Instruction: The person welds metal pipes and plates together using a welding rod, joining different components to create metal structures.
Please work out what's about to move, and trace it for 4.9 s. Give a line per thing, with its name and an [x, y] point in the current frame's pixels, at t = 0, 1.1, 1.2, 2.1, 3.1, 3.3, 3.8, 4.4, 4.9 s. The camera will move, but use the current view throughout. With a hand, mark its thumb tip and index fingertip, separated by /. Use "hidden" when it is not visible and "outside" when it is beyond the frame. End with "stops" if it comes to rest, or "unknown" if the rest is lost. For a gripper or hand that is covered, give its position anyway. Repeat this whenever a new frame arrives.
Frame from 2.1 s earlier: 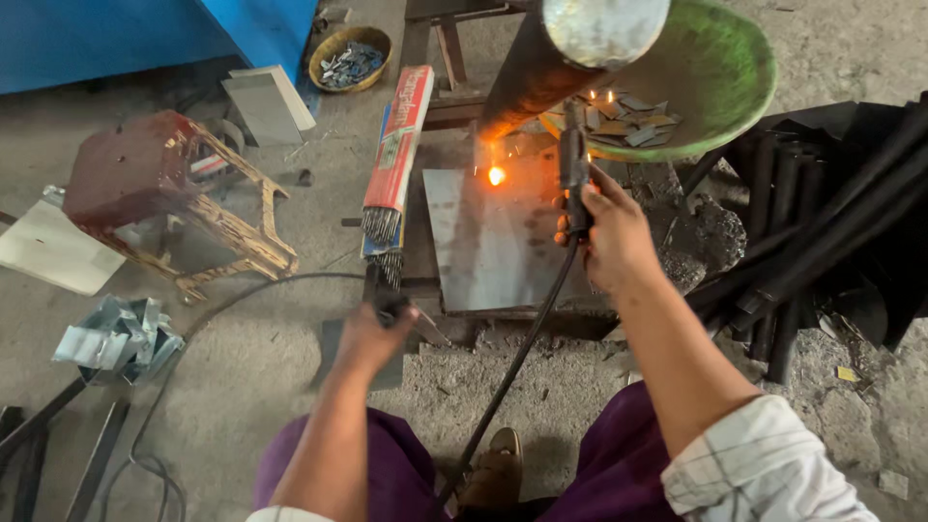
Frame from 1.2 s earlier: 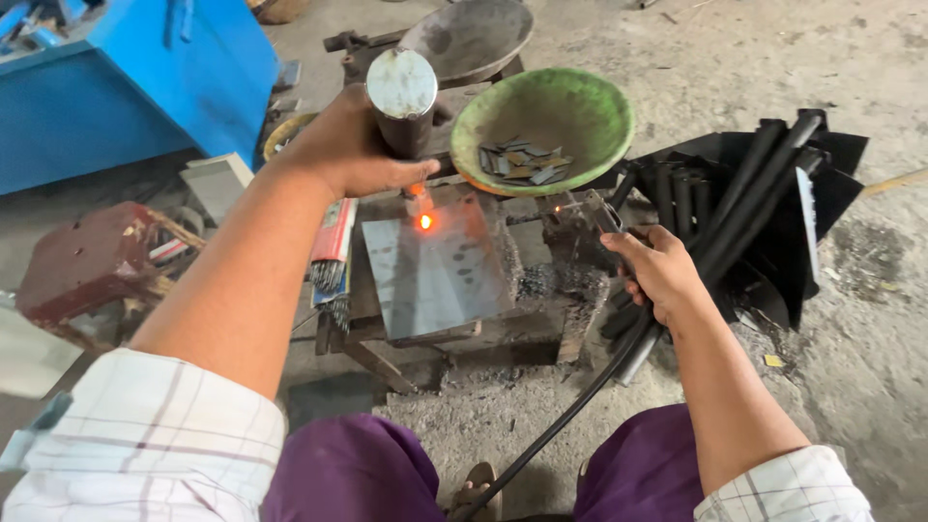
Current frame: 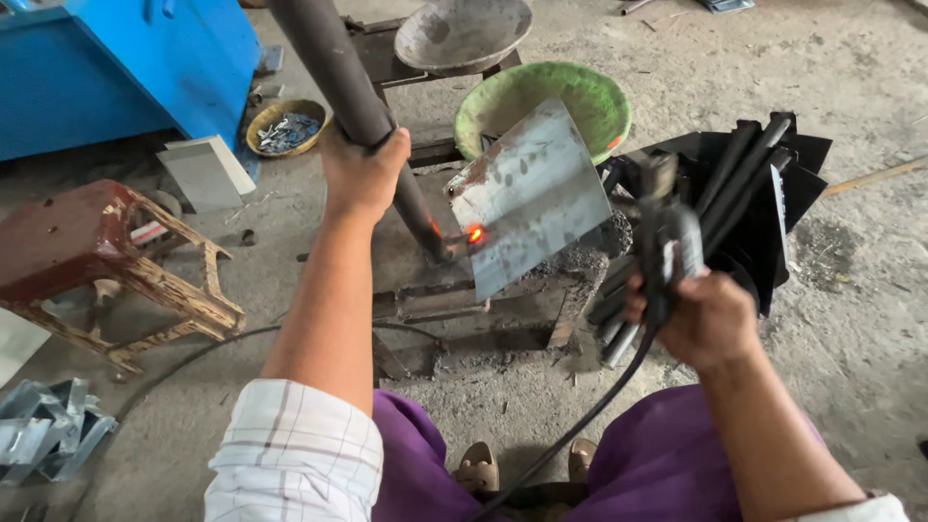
steel pipe with welded plate: [389, 162] [305, 280] [304, 279] [314, 278] [321, 278] [317, 277] stops
black electrode holder with cable: [664, 239] [463, 269] [459, 267] [464, 276] [458, 268] [454, 268] [450, 265] [452, 259] [459, 267]
left hand: [402, 131]/[392, 127] [242, 276]/[218, 273] [238, 277]/[214, 273] [239, 277]/[227, 275] [247, 276]/[235, 274] [241, 283]/[224, 278] [238, 279]/[221, 274] stops
right hand: [689, 288]/[644, 255] [446, 325]/[480, 262] [446, 324]/[479, 263] [445, 319]/[453, 259] [458, 315]/[451, 262] [440, 322]/[460, 268] [437, 322]/[451, 266] [442, 314]/[469, 255] [445, 314]/[462, 258]

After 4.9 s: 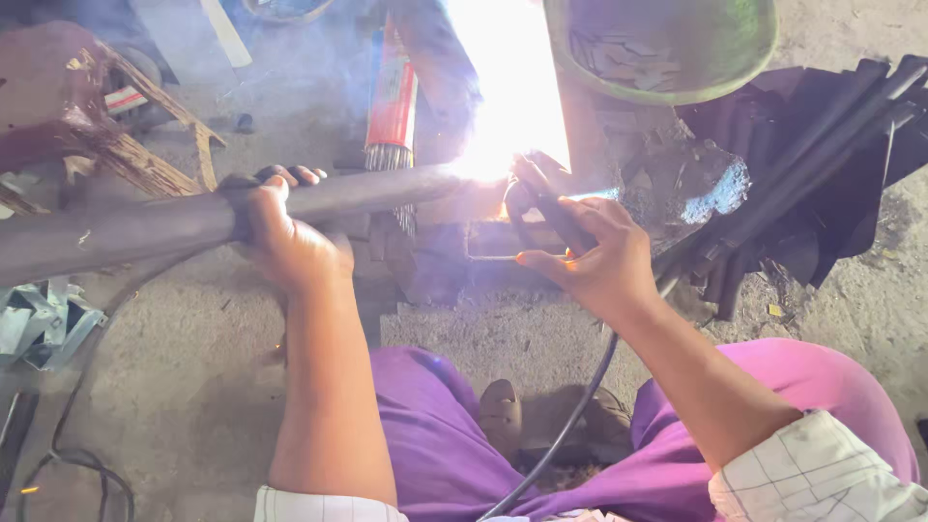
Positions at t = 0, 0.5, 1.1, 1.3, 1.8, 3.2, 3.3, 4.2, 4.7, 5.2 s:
steel pipe with welded plate: [365, 191] [364, 189] [400, 154] [409, 157] [436, 185] [389, 194] [394, 196] [400, 148] [397, 124] [407, 132]
black electrode holder with cable: [550, 206] [547, 198] [572, 192] [585, 172] [565, 195] [567, 216] [565, 218] [554, 214] [553, 217] [544, 216]
left hand: [276, 185]/[253, 179] [283, 176]/[258, 172] [303, 132]/[277, 122] [316, 132]/[285, 122] [393, 162]/[353, 150] [424, 173]/[383, 153] [423, 166]/[378, 144] [421, 123]/[373, 97] [418, 104]/[349, 88] [422, 106]/[358, 87]
right hand: [525, 259]/[554, 196] [527, 255]/[569, 197] [541, 240]/[585, 185] [558, 235]/[606, 176] [544, 253]/[582, 197] [541, 257]/[565, 197] [537, 258]/[559, 198] [530, 255]/[554, 205] [528, 255]/[549, 198] [522, 263]/[551, 219]

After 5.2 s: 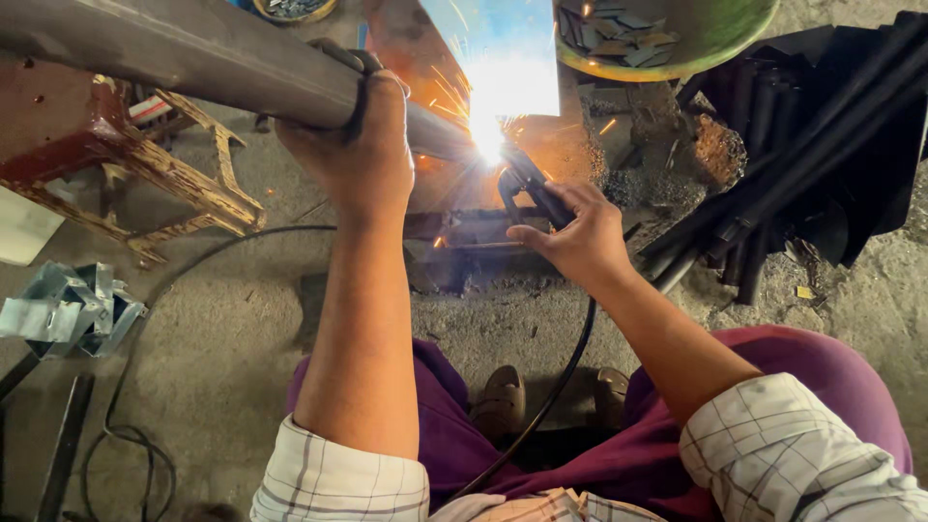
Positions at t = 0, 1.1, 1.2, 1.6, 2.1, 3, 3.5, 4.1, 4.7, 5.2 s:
steel pipe with welded plate: [334, 94] [522, 46] [575, 97] [501, 68] [502, 57] stops
black electrode holder with cable: [534, 186] [696, 121] [711, 113] [680, 138] [702, 127] [675, 143] [676, 149] [674, 230] [657, 240] [661, 235]
long welding rod: hidden hidden hidden hidden hidden hidden [311, 231] [501, 267] [561, 280] [519, 286]
short welding rod stub: hidden [727, 18] [704, 23] hidden hidden hidden hidden hidden hidden hidden
left hand: [382, 74]/[321, 60] [469, 61]/[447, 62] outside/[447, 1] outside [336, 76]/[312, 72] [365, 171]/[354, 168] [246, 318]/[240, 316] [489, 296]/[474, 282] [550, 305]/[553, 281] [550, 285]/[556, 262]
right hand: [511, 235]/[543, 189] [655, 188]/[664, 121] [661, 164]/[689, 136] [660, 173]/[703, 140] [671, 163]/[706, 138] [653, 181]/[703, 150] [652, 185]/[693, 156] [643, 251]/[672, 209] [636, 273]/[654, 228] [635, 267]/[653, 223]

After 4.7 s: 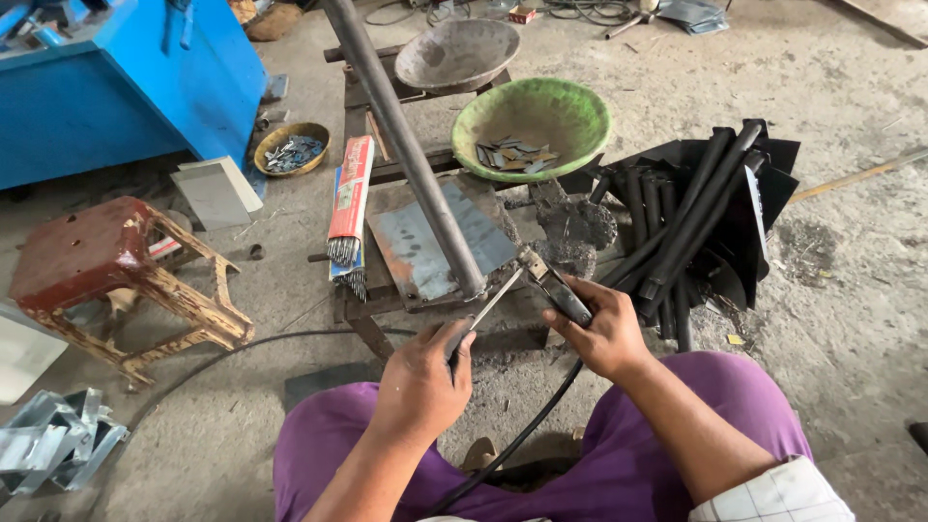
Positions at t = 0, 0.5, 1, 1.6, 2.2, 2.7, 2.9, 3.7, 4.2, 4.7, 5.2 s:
steel pipe with welded plate: [420, 174] [420, 174] [420, 174] [395, 195] [374, 235] [374, 233] [374, 234] [371, 230] [389, 222] [391, 212] [389, 210]
black electrode holder with cable: [558, 290] [562, 286] [684, 259] [635, 229] [567, 259] [599, 240] [570, 297] [572, 281] stops
long welding rod: [476, 322] [456, 338] [626, 151] [536, 199] [484, 222] [511, 214] [507, 218] [491, 238] [494, 241] stops
left hand: [470, 342]/[469, 323] [473, 330]/[475, 312] [406, 141]/[355, 134] [373, 160]/[345, 150] [343, 232]/[321, 227] [352, 225]/[330, 219] [347, 232]/[326, 221] [342, 218]/[322, 215] [358, 194]/[328, 195] [365, 178]/[352, 177] [363, 171]/[347, 168]
right hand: [545, 317]/[558, 283] [545, 312]/[558, 279] [681, 238]/[669, 246] [604, 276]/[652, 209] [544, 306]/[578, 222] [568, 278]/[602, 228] [551, 341]/[564, 261] [555, 330]/[579, 255] [554, 331]/[574, 256] [552, 334]/[578, 266] [548, 334]/[569, 268]

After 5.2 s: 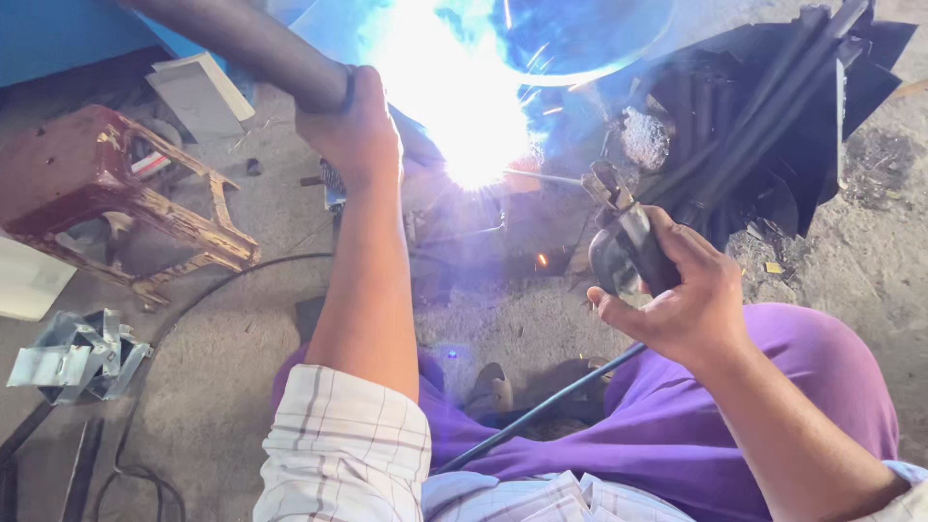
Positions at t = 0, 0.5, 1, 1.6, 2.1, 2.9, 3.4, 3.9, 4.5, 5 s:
steel pipe with welded plate: [403, 130] [412, 116] [420, 114] [430, 104] [431, 104] [433, 111] stops
black electrode holder with cable: [631, 239] [624, 250] [625, 253] [616, 260] [606, 266] [615, 262] [613, 263] [617, 262] [619, 266] [626, 271]
long welding rod: [542, 177] [537, 181] [547, 180] [535, 189] [535, 197] [534, 188] [539, 194] [553, 194] [540, 194] [570, 194]
left hand: [364, 71]/[343, 67] [374, 51]/[352, 45] [385, 41]/[369, 45] [398, 33]/[371, 32] [398, 31]/[373, 27] [398, 25]/[369, 20] [399, 27]/[370, 18] [402, 26]/[367, 16] [398, 25]/[370, 20] [394, 31]/[369, 27]
right hand: [595, 294]/[630, 216] [591, 296]/[629, 214] [584, 301]/[624, 225] [584, 308]/[621, 236] [577, 314]/[608, 252] [581, 306]/[615, 234] [578, 311]/[616, 239] [583, 309]/[609, 250] [584, 310]/[627, 240] [589, 302]/[623, 245]

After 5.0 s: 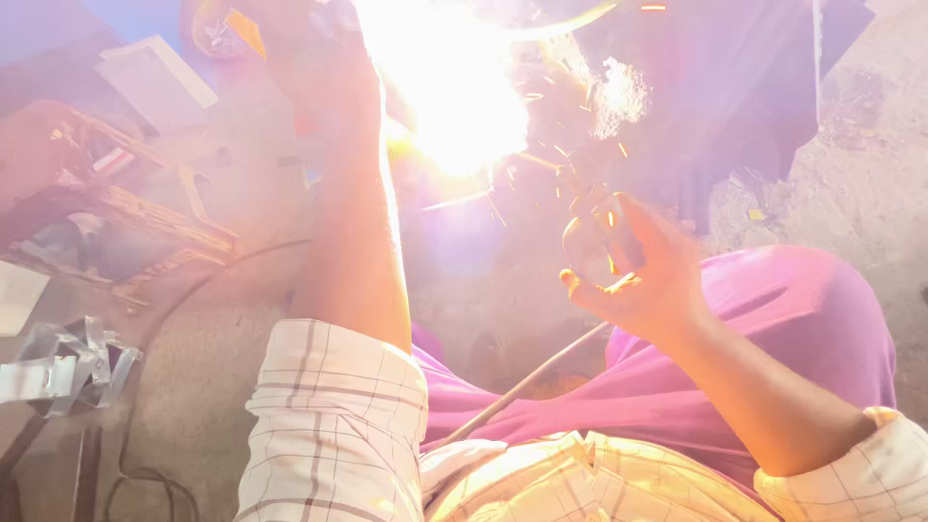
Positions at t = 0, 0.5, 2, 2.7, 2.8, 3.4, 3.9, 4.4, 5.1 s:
steel pipe with welded plate: [392, 87] [388, 95] [402, 42] [528, 192] [524, 191] [528, 190] [568, 229] [521, 190] [524, 188]
black electrode holder with cable: [600, 235] [611, 226] [757, 129] outside [760, 87] [594, 53] [643, 22] [638, 31] [640, 37]
long welding rod: [536, 161] [529, 162] [626, 70] outside [519, 62] [484, 50] [497, 47] [509, 44] [514, 44]
left hand: [337, 4]/[309, 2] [331, 11]/[316, 16] [443, 30]/[420, 27] [604, 264]/[620, 229] [606, 270]/[618, 244] [593, 272]/[605, 264] [587, 272]/[598, 255] [601, 271]/[610, 255] [598, 264]/[607, 251]
right hand: [566, 271]/[595, 209] [579, 282]/[622, 195] [693, 198]/[806, 119] [897, 178]/outside [704, 241]/[810, 18] [581, 147]/[589, 20] [619, 108]/outside [614, 114]/outside [617, 115]/outside

